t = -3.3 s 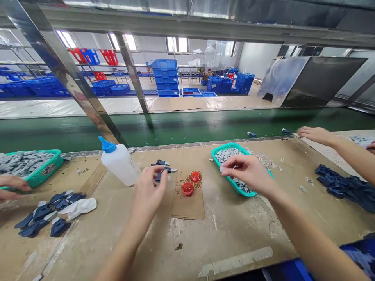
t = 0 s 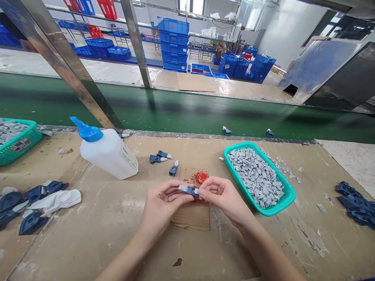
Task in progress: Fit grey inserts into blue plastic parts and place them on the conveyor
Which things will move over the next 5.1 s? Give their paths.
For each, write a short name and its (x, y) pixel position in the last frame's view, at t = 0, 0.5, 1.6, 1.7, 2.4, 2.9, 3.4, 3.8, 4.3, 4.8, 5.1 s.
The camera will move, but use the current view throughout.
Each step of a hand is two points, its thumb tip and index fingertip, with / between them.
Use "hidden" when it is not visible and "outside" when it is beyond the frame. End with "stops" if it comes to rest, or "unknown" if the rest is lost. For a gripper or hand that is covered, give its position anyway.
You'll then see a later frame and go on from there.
blue plastic part with grey tip: (189, 190) (196, 196) (221, 199) (222, 196) (230, 198) (228, 198) (221, 191) (220, 178) (172, 174) (144, 168) (146, 169)
blue plastic part with grey tip: (227, 130) (227, 130) (227, 130) (227, 130) (227, 130) (227, 130) (227, 130) (227, 130) (227, 130) (150, 125) (154, 128)
small grey insert: (196, 191) (202, 198) (229, 201) (230, 197) (240, 198) (239, 201) (228, 195) (222, 186) hidden hidden hidden
left hand: (193, 196)/(189, 188) (195, 202)/(202, 193) (212, 201)/(234, 189) (214, 199)/(235, 186) (216, 196)/(241, 188) (220, 198)/(241, 185) (217, 198)/(226, 177) (223, 187)/(224, 169) (177, 176)/(182, 172) (147, 170)/(151, 155) (149, 173)/(150, 152)
right hand: (198, 191)/(202, 193) (202, 200)/(202, 196) (228, 210)/(230, 192) (232, 206)/(228, 191) (251, 203)/(244, 198) (246, 206)/(245, 200) (236, 198)/(233, 196) (242, 187)/(229, 190) (238, 166)/(232, 160) (145, 129)/(146, 124) (152, 131)/(155, 125)

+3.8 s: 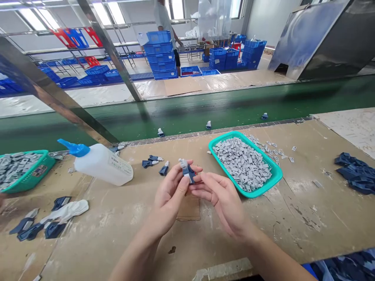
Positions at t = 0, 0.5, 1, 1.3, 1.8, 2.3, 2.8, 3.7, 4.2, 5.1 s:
blue plastic part with grey tip: (187, 171) (147, 175) (125, 174) (125, 174) (135, 171) (143, 168) (151, 123) (140, 127) stops
blue plastic part with grey tip: (160, 133) (160, 133) (149, 135) (151, 136) (171, 134) (174, 152) stops
blue plastic part with grey tip: (209, 126) (209, 126) (209, 126) (209, 126) (209, 126) (209, 126) (209, 126) (171, 158) (173, 169) (178, 172)
small grey insert: hidden hidden hidden hidden hidden hidden hidden (223, 163) (188, 173) (190, 172)
left hand: (188, 178)/(192, 163) (150, 176)/(157, 172) (126, 175)/(132, 162) (127, 177)/(129, 160) (131, 177)/(138, 161) (147, 171)/(147, 162) (156, 122)/(152, 119) (169, 157)/(170, 150) (160, 172)/(160, 165) (166, 172)/(167, 163)
right hand: (201, 175)/(193, 180) (192, 158)/(192, 154) (135, 140)/(136, 135) (143, 140)/(145, 134) (164, 140)/(166, 135) (200, 129)/(197, 125) (215, 153)/(213, 148) (227, 159)/(223, 164) (190, 176)/(190, 171) (191, 174)/(192, 170)

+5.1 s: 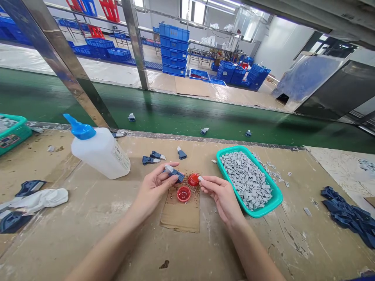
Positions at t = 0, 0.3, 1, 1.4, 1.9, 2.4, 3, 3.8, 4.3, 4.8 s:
blue plastic part with grey tip: (175, 173) (177, 173) (184, 182) (189, 185) (195, 180) (175, 160) (178, 122) (140, 117) stops
blue plastic part with grey tip: (204, 130) (204, 130) (204, 130) (204, 130) (204, 130) (204, 130) (204, 130) (178, 144) (154, 165) (170, 177)
small grey insert: (200, 179) (198, 178) (192, 185) (193, 188) (193, 188) hidden hidden hidden hidden hidden
small grey insert: hidden hidden hidden hidden hidden hidden hidden (235, 169) (202, 180) (198, 177)
left hand: (179, 175)/(178, 164) (179, 176)/(178, 164) (188, 185)/(187, 179) (189, 188)/(191, 176) (193, 186)/(195, 171) (178, 163)/(179, 152) (181, 129)/(179, 123) (176, 146)/(177, 138) (158, 170)/(154, 158) (174, 181)/(167, 174)
right hand: (202, 181)/(202, 177) (200, 179)/(199, 177) (195, 187)/(194, 186) (195, 190)/(199, 188) (195, 191)/(197, 191) (244, 175)/(240, 169) (230, 156)/(230, 159) (235, 166)/(235, 172) (204, 179)/(203, 179) (200, 176)/(200, 178)

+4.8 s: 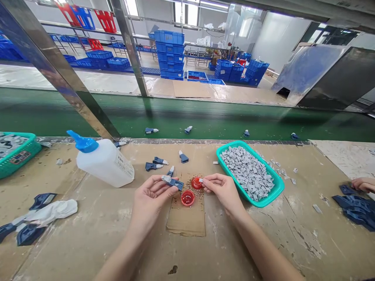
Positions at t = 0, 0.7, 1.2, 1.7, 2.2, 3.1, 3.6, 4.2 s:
blue plastic part with grey tip: (173, 183) (185, 190) (195, 182) (179, 127) (161, 129) stops
blue plastic part with grey tip: (188, 130) (188, 130) (188, 130) (188, 130) (185, 145) (171, 208) (185, 206) (214, 205)
small grey insert: (201, 180) (192, 193) (204, 188) hidden hidden hidden hidden hidden
small grey insert: hidden hidden hidden hidden (255, 167) (201, 181) (205, 184) (204, 204)
left hand: (177, 187)/(170, 179) (190, 197)/(182, 189) (202, 191)/(200, 176) (188, 128)/(186, 124) unknown
right hand: (202, 180)/(203, 181) (196, 193)/(196, 194) (208, 188)/(208, 188) (250, 175)/(250, 173) (258, 168)/(255, 168) (202, 179)/(204, 183) (208, 184)/(209, 188) (205, 202)/(209, 201)

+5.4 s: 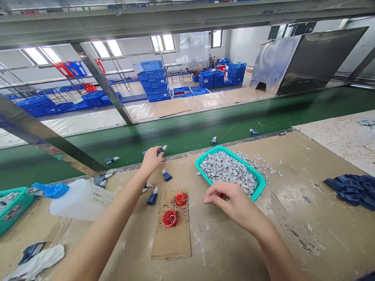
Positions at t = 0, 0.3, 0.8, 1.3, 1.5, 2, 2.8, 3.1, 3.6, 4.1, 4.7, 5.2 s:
blue plastic part with grey tip: (161, 149) (105, 166) stops
blue plastic part with grey tip: (145, 153) (141, 208) (156, 234) (158, 224) (162, 222) (171, 224) (168, 159) (159, 148) (144, 156) stops
blue plastic part with grey tip: (214, 140) (214, 140) (214, 140) (214, 140) (214, 140) (214, 140) (214, 140) (214, 140) (166, 150) (116, 236) (161, 221) (133, 217)
small grey insert: (205, 200) (190, 209) (180, 201) (179, 200) (176, 210) (177, 225) hidden hidden hidden hidden hidden hidden
small grey insert: hidden hidden hidden hidden hidden hidden hidden hidden (201, 194) (181, 201) stops
left hand: (166, 152)/(165, 149) (148, 214)/(144, 200) (161, 240)/(153, 233) (162, 229)/(154, 224) (166, 228)/(157, 223) (177, 232)/(166, 226) (172, 165)/(171, 159) (164, 151)/(162, 148) (172, 151)/(171, 147) (145, 229)/(138, 219) (171, 222)/(162, 217) (152, 211)/(152, 205)
right hand: (207, 195)/(207, 201) (192, 204)/(193, 213) (180, 200)/(183, 202) (179, 200)/(183, 201) (177, 211)/(180, 211) (176, 227)/(182, 223) (223, 181)/(224, 181) (222, 181)/(221, 185) (199, 195)/(201, 190) (181, 201)/(183, 200) stops

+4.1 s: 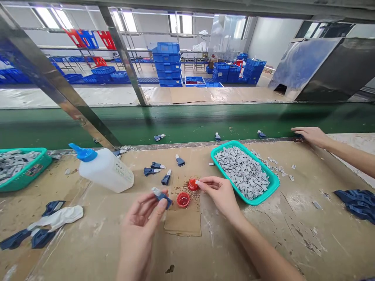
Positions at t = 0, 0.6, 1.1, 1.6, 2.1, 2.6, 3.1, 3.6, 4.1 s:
blue plastic part with grey tip: (162, 197) (185, 194) (169, 185) (177, 186) (176, 192) (182, 195) (184, 196) (193, 191) (183, 131)
small grey insert: (197, 183) (196, 182) (196, 182) (196, 182) (195, 183) (196, 189) (193, 197) (195, 196) hidden
left hand: (168, 201)/(159, 191) (191, 199)/(182, 193) (174, 186)/(172, 181) (180, 187)/(178, 181) (180, 195)/(176, 184) (188, 199)/(179, 190) (189, 201)/(180, 193) (198, 202)/(193, 185) (185, 133)/(185, 130)
right hand: (199, 183)/(199, 183) (197, 182)/(198, 182) (197, 183)/(198, 184) (197, 183)/(198, 184) (196, 183)/(197, 184) (200, 190)/(199, 192) (198, 198)/(198, 199) (198, 197)/(202, 200) (231, 167)/(229, 164)

